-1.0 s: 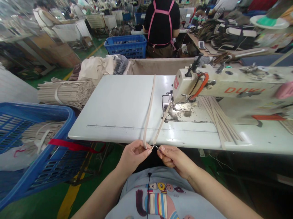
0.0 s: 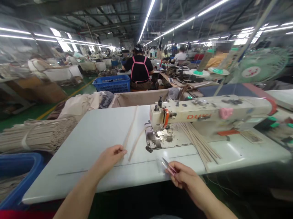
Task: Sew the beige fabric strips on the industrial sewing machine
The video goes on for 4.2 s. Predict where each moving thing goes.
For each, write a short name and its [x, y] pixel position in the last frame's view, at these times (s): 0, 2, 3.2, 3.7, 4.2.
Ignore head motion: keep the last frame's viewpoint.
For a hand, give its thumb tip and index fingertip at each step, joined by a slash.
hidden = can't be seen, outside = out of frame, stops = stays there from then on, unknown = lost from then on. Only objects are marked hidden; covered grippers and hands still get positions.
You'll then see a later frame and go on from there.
thread snips with pink handles: [169, 168] [199, 126] stops
beige fabric strip: [137, 142] hidden [145, 149] hidden hidden
beige fabric strip: hidden [184, 170] [167, 167] stops
right hand: [173, 173]/[169, 171] [178, 158]/[179, 161] [162, 151]/[159, 144] stops

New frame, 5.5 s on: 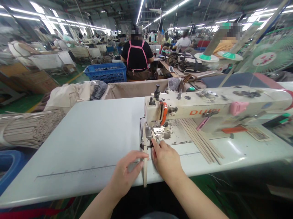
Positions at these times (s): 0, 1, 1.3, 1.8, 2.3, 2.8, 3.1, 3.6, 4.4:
beige fabric strip: [146, 153] [148, 159] [146, 154] stops
beige fabric strip: hidden hidden hidden hidden [187, 151] [167, 175] [164, 173] [164, 171] [164, 168]
left hand: [142, 161]/[148, 158] [147, 200]/[147, 204] [137, 161]/[139, 161] unknown
right hand: [155, 148]/[153, 138] [158, 145]/[154, 134] [173, 143]/[170, 138] [193, 138]/[193, 138] [186, 143]/[183, 141] [165, 163]/[161, 146] [162, 168]/[157, 153] [162, 161]/[157, 149] [161, 160]/[157, 147]

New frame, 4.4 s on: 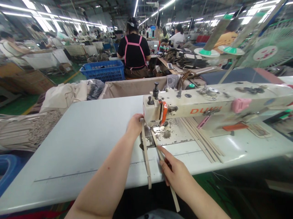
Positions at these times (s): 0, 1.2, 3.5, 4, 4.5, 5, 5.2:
beige fabric strip: [165, 168] [153, 135] hidden hidden hidden hidden hidden
beige fabric strip: hidden hidden [168, 175] [167, 174] [163, 163] [158, 150] [157, 148]
right hand: [161, 160]/[157, 147] [158, 153]/[155, 141] [162, 159]/[157, 148] [161, 158]/[156, 147] [161, 159]/[158, 147] [176, 147]/[172, 144] [195, 138]/[195, 134]

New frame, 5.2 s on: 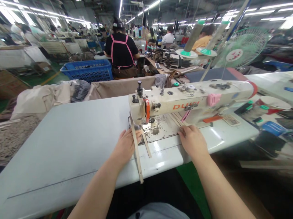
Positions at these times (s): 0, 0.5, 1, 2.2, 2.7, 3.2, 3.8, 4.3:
beige fabric strip: [146, 144] [144, 137] hidden hidden hidden hidden hidden hidden
beige fabric strip: hidden hidden [177, 148] [156, 170] [155, 168] [153, 161] [148, 148] [144, 138]
left hand: [138, 137]/[143, 132] [139, 137]/[143, 133] [140, 138]/[142, 130] [139, 119]/[139, 116] [139, 116]/[138, 112] [137, 124]/[139, 125] [140, 139]/[143, 134] [140, 139]/[143, 134]
right hand: [180, 131]/[181, 128] [179, 130]/[180, 132] [176, 141]/[172, 134] [150, 155]/[146, 145] [150, 154]/[146, 145] [150, 154]/[147, 144] [183, 130]/[182, 127] [188, 129]/[187, 126]

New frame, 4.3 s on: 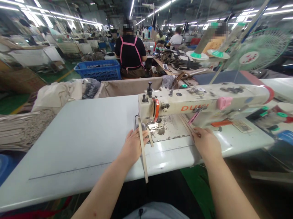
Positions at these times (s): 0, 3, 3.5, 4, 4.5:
beige fabric strip: hidden [160, 163] [154, 151] [151, 141] [149, 135]
right hand: [194, 132]/[194, 128] [156, 153]/[154, 144] [169, 143]/[166, 141] [196, 132]/[194, 132] [191, 131]/[191, 131]

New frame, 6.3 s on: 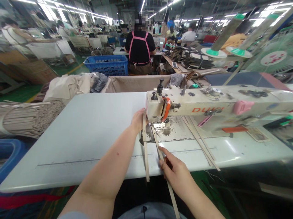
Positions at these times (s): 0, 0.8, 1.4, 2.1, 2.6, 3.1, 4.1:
beige fabric strip: [166, 171] [164, 166] [158, 151] [154, 137] hidden hidden hidden
beige fabric strip: hidden hidden hidden [200, 135] [192, 158] [181, 174] [166, 171]
right hand: [161, 159]/[157, 147] [161, 157]/[159, 145] [184, 142]/[181, 143] [204, 139]/[201, 135] [187, 157]/[185, 147] [175, 161]/[173, 157] [161, 155]/[158, 146]

